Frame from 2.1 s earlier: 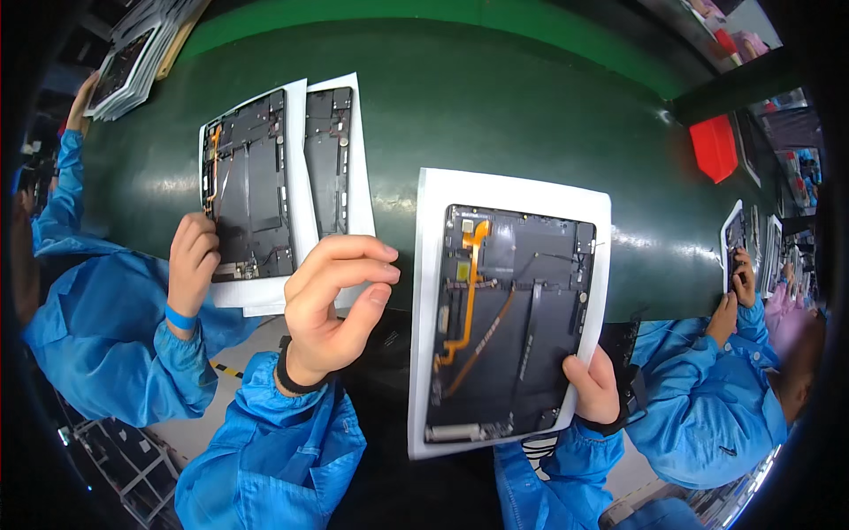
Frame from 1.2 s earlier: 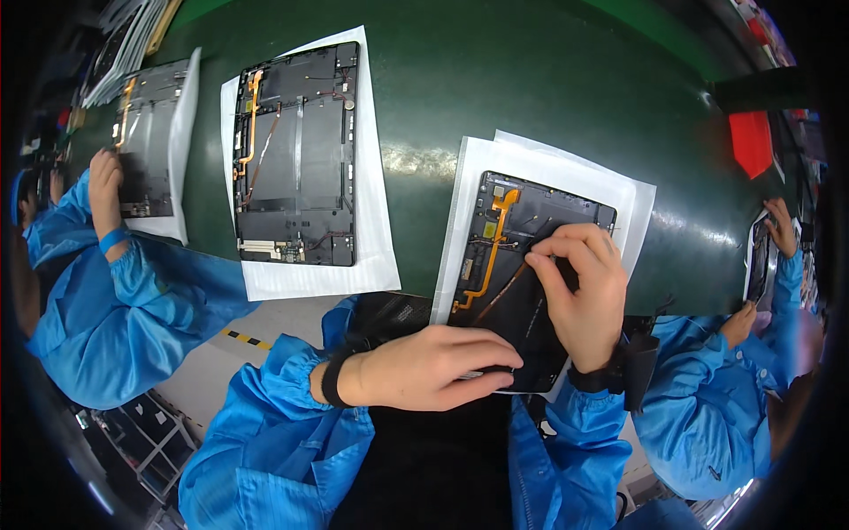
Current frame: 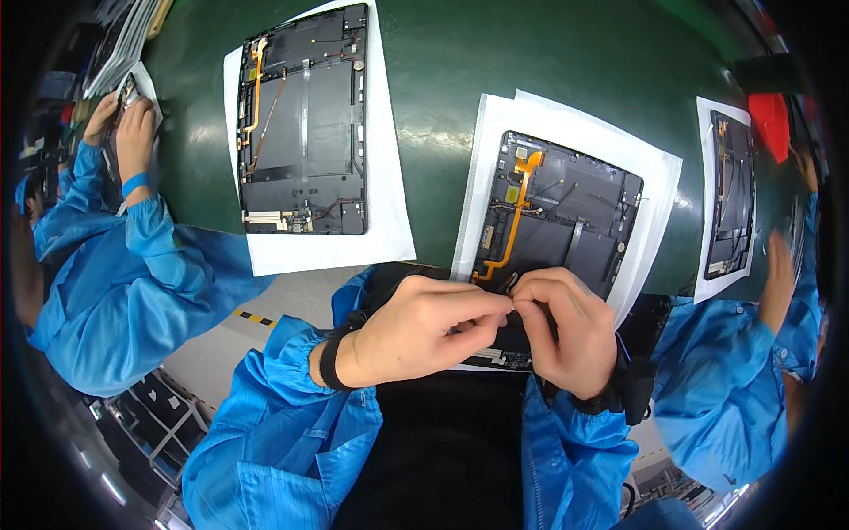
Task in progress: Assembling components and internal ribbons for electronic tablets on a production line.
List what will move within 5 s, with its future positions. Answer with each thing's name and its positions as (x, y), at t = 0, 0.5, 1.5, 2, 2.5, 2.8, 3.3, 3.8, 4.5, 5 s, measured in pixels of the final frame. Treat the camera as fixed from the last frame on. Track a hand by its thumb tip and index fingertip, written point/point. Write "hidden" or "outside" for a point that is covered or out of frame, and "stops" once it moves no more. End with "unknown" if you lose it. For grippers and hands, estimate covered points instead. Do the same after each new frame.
thin black adhesive strip: (511, 291) (511, 293) (516, 292) (538, 245) (540, 237) (539, 233) (539, 231) (539, 228) (542, 225) (566, 221)
small white backing strip: hidden (509, 280) (523, 312) (529, 328) stops
left hand: (494, 323)/(506, 307) (493, 328)/(507, 311) (505, 318)/(504, 308) (480, 298)/(507, 275) (485, 300)/(506, 270) (486, 300)/(509, 266) (489, 299)/(511, 268) (481, 300)/(514, 281) (496, 298)/(532, 259) (519, 279)/(558, 224)
right hand: (521, 307)/(521, 291) (524, 314)/(525, 300) (515, 317)/(522, 290) (573, 247)/(579, 228) (570, 241)/(587, 218) (565, 236)/(577, 221) (569, 278)/(582, 267) (569, 230)/(577, 222) (571, 228)/(577, 219) (584, 234)/(594, 218)

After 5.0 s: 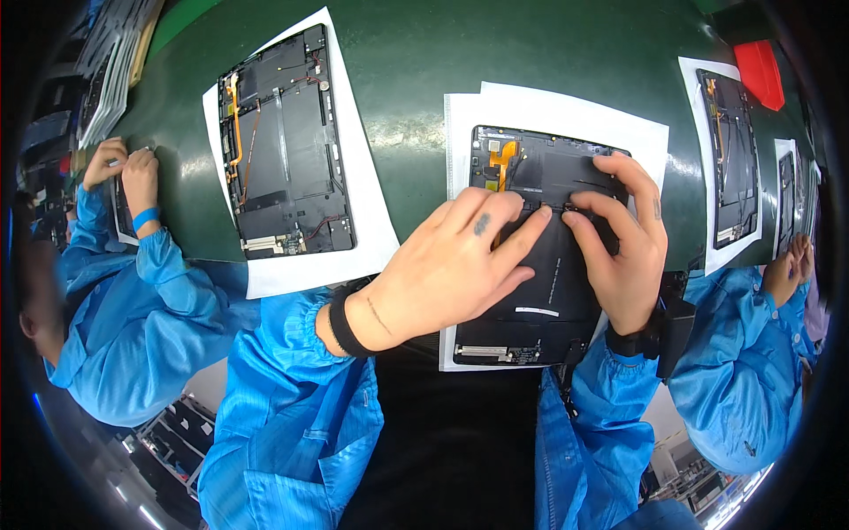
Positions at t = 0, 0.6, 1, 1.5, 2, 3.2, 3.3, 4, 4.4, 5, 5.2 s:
thin black adhesive strip: hidden (554, 359) (547, 338) (551, 339) (536, 410) (554, 278) (555, 279) (553, 275) (551, 269) stops
long white backing strip: hidden (555, 352) (546, 325) (552, 325) (631, 331) hidden hidden hidden hidden hidden hidden
left hand: (514, 273)/(545, 213) (538, 392)/(560, 371) (526, 380)/(547, 356) (527, 388)/(551, 361) (490, 460)/(522, 448) (501, 353)/(531, 314) (500, 353)/(530, 315) (492, 331)/(520, 314) (488, 339)/(520, 320) (497, 353)/(539, 325) (497, 355)/(541, 326)
right hand: (576, 219)/(583, 201) (534, 393)/(547, 393) (536, 370)/(551, 351) (555, 362)/(560, 358) (668, 325)/(670, 321) (583, 224)/(584, 211) (581, 223)/(583, 209) stops

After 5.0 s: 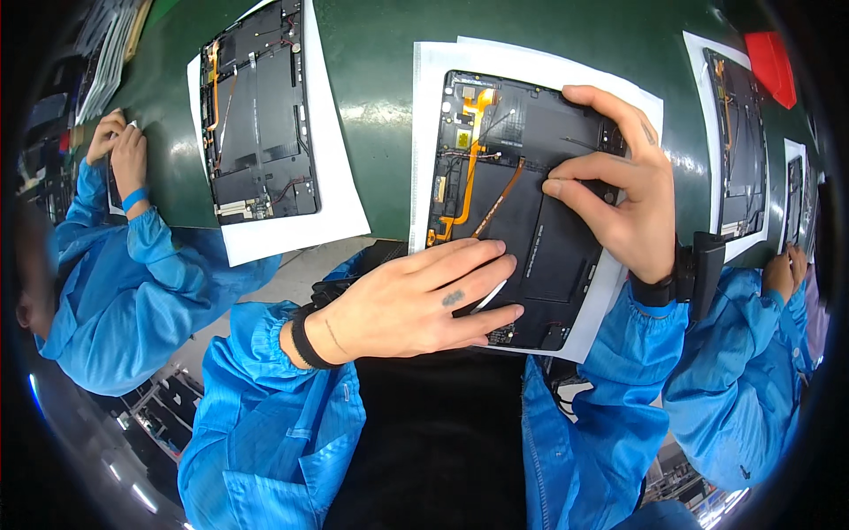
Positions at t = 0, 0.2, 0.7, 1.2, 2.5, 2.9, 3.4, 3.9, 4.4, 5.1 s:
black tablet chassis on white foam sheet: (520, 205) (520, 205) (520, 205) (520, 205) (520, 205) (520, 205) (522, 222) (468, 236) (275, 147) (279, 147)
small white backing strip: (492, 294) (492, 294) (492, 294) hidden (511, 296) hidden hidden hidden hidden hidden
left hand: (472, 338)/(519, 310) (473, 341)/(520, 311) (474, 340)/(520, 309) (474, 340)/(521, 310) (477, 309)/(491, 295) (462, 351)/(463, 328) (433, 279)/(421, 278) (266, 283)/(416, 215) (212, 163)/(223, 146) (203, 233)/(206, 188)

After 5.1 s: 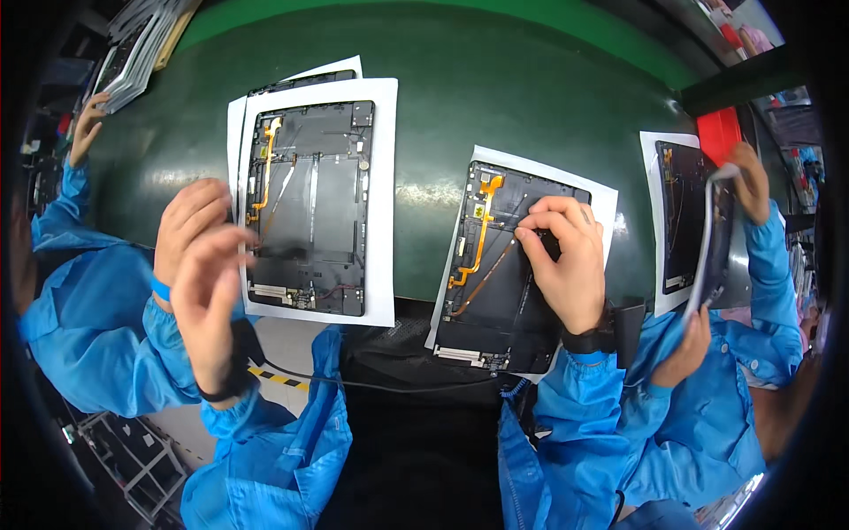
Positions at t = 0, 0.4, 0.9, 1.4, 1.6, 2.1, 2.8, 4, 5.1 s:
thin black adhesive strip: hidden hidden hidden (483, 288) (484, 297) (489, 292) (468, 292) (488, 263) (495, 253)
left hand: (239, 270)/(243, 230) (472, 332)/(491, 324) (464, 333)/(485, 320) (478, 294)/(494, 296) (474, 310)/(489, 306) (479, 313)/(497, 307) (444, 316)/(453, 315) (456, 318)/(471, 285) (460, 319)/(491, 277)
right hand: (524, 235)/(529, 229) (510, 308)/(514, 299) (517, 237)/(527, 227) (481, 311)/(485, 299) (484, 308)/(488, 292) (494, 301)/(498, 289) (616, 330)/(619, 322) (519, 250)/(526, 238) (523, 241)/(529, 236)

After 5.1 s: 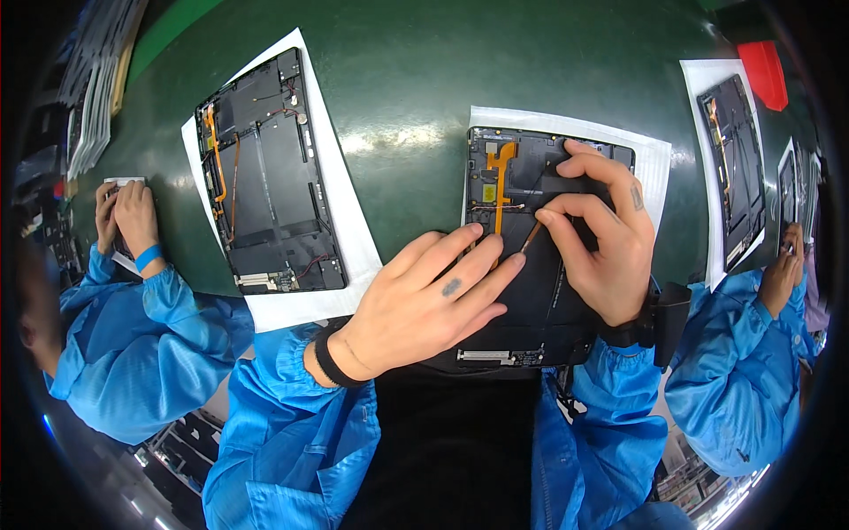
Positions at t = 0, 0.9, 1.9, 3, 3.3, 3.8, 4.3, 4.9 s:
thin black adhesive strip: (520, 232) (548, 205) hidden hidden hidden hidden hidden hidden
thin black adhesive strip: hidden hidden (556, 334) (519, 386) (523, 393) (545, 291) (553, 280) (547, 270)
long white backing strip: hidden hidden (556, 342) (634, 318) hidden hidden hidden hidden
left hand: (487, 310)/(518, 264) (518, 273)/(539, 216) (531, 357)/(543, 340) (471, 414)/(488, 409) (481, 429)/(499, 424) (512, 351)/(530, 308) (502, 352)/(532, 320) (499, 352)/(545, 328)
right hand: (554, 214)/(560, 209) (576, 211)/(582, 186) (544, 354)/(562, 339) (670, 295)/(668, 292) (676, 323)/(680, 316) (565, 370)/(560, 361) (571, 234)/(576, 218) (564, 221)/(573, 208)

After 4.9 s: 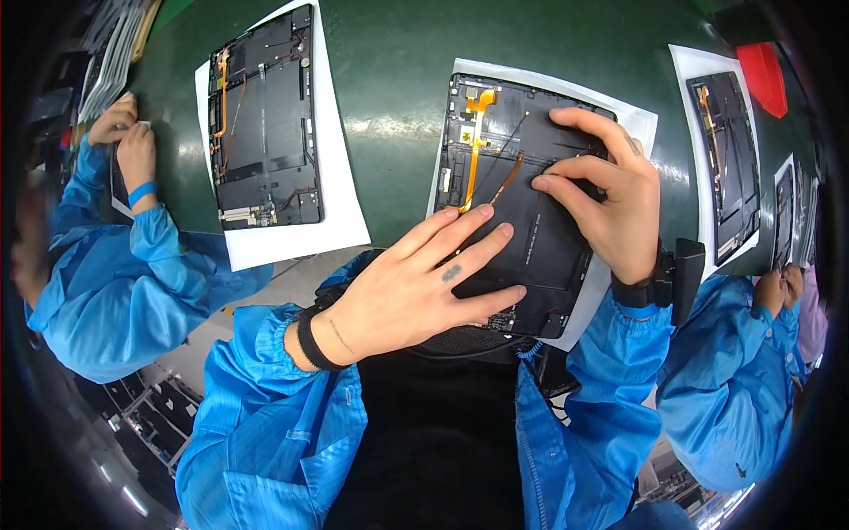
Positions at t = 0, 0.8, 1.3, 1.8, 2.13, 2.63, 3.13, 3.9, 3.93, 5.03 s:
black tablet chassis on white foam sheet: (521, 201) (521, 201) (521, 201) (513, 202) (514, 213) (274, 97) (110, 103) stops
stack of black tablet chassis on foam sheets: (726, 163) (726, 163) (726, 163) (726, 163) (726, 163) (726, 163) (720, 156) (611, 191) (595, 199) (492, 200)
right hand: (548, 185)/(558, 172) (550, 185)/(560, 172) (545, 201)/(561, 134) (593, 154)/(594, 129) (630, 245)/(645, 231) (681, 258)/(713, 234) (697, 258)/(709, 242) (554, 352)/(572, 343) (537, 365)/(559, 351) (493, 179)/(499, 158)

